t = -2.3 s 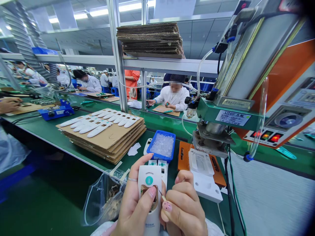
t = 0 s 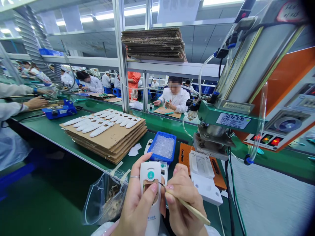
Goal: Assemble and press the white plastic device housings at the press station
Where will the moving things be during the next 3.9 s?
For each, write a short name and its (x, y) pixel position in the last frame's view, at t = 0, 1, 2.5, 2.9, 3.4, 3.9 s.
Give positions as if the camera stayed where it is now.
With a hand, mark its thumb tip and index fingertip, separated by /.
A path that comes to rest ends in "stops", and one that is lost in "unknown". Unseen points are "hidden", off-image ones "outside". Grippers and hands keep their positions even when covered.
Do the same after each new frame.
craft knife with tape-wrapped handle: (186, 205) (184, 190) (185, 208) (179, 175) (145, 194) (110, 192)
white housing with teal button: (151, 196) (152, 197) (151, 198) (153, 198) (118, 198) (60, 187)
left hand: (157, 178)/(146, 156) (156, 180)/(146, 157) (155, 181)/(145, 159) (146, 178)/(150, 159) (111, 173)/(120, 162) (80, 164)/(67, 160)
right hand: (172, 194)/(166, 197) (176, 189)/(170, 191) (171, 197)/(165, 200) (166, 179)/(166, 185) (139, 182)/(127, 176) (108, 187)/(102, 192)

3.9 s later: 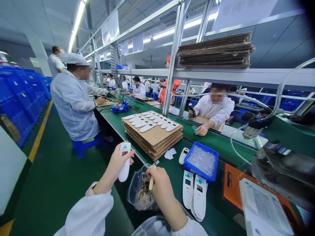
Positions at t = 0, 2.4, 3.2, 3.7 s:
craft knife with tape-wrapped handle: (152, 181) (225, 235) outside (277, 233)
white housing with teal button: (188, 189) (192, 182) (197, 193) (207, 201)
left hand: (138, 149)/(129, 143) (208, 195)/(199, 172) (208, 178)/(203, 179) (216, 185)/(205, 168)
right hand: (151, 176)/(146, 177) (212, 222)/(205, 218) outside/(238, 206) (247, 211)/(248, 211)

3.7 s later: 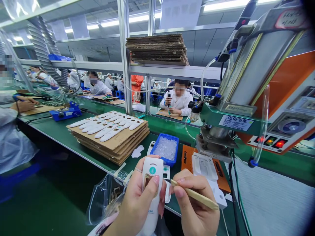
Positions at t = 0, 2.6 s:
craft knife with tape-wrapped handle: (193, 195) (149, 190)
white housing with teal button: (152, 192) (127, 185)
left hand: (160, 174)/(157, 160) (119, 179)/(121, 160)
right hand: (178, 187)/(178, 186) (136, 186)/(137, 184)

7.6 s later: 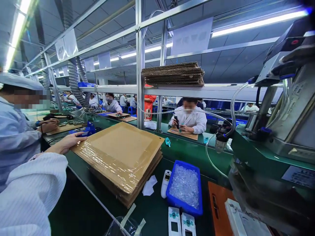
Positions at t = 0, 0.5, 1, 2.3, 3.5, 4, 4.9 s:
white housing with teal button: (175, 225) (175, 225) (175, 225) outside outside outside outside
left hand: (91, 131)/(90, 136) (97, 131)/(95, 133) (161, 215)/(163, 199) outside/(207, 235) outside/(172, 210) outside/(172, 210) outside/(175, 216)

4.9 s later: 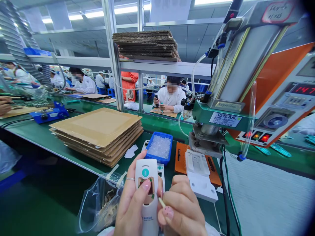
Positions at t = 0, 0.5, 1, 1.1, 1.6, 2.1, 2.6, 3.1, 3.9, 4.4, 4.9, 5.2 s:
craft knife with tape-wrapped handle: (162, 203) (180, 210) (180, 178) (182, 182) (159, 208) (184, 200) (176, 201) (174, 174) (156, 203) (156, 198) (162, 175) (144, 189)
white housing with teal button: (147, 195) (147, 196) (148, 195) (148, 196) (144, 198) (143, 195) (143, 195) (144, 198) (143, 200) (143, 200) (139, 195) (110, 196)
left hand: (148, 175)/(140, 155) (153, 176)/(139, 155) (155, 176)/(140, 156) (154, 176)/(140, 156) (148, 176)/(138, 156) (149, 173)/(139, 154) (147, 175)/(137, 155) (149, 177)/(138, 157) (148, 178)/(139, 160) (149, 179)/(139, 159) (130, 173)/(133, 157) (86, 189)/(104, 161)
right hand: (157, 211)/(158, 223) (162, 197)/(162, 198) (172, 179)/(172, 180) (173, 182)/(171, 186) (164, 213)/(158, 226) (167, 193)/(164, 193) (161, 193)/(158, 189) (165, 175)/(166, 176) (154, 210)/(151, 222) (155, 206)/(154, 219) (152, 176)/(154, 178) (139, 181)/(128, 174)

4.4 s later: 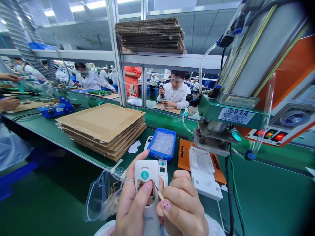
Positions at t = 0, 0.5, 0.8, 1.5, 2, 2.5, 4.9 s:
craft knife with tape-wrapped handle: (160, 195) (166, 172) (148, 185) (117, 191) (110, 191) (99, 202) hidden
white housing with teal button: (148, 196) (142, 191) (103, 194) (69, 204) (55, 209) (37, 203) (105, 102)
left hand: (154, 176)/(142, 155) (134, 169)/(137, 153) (90, 184)/(108, 156) (63, 207)/(81, 170) (66, 212)/(76, 174) (26, 187)/(65, 169) (151, 153)/(151, 142)
right hand: (160, 203)/(159, 217) (157, 172)/(159, 174) (143, 177)/(132, 170) (104, 186)/(103, 187) (99, 183)/(97, 188) (85, 203)/(91, 199) unknown

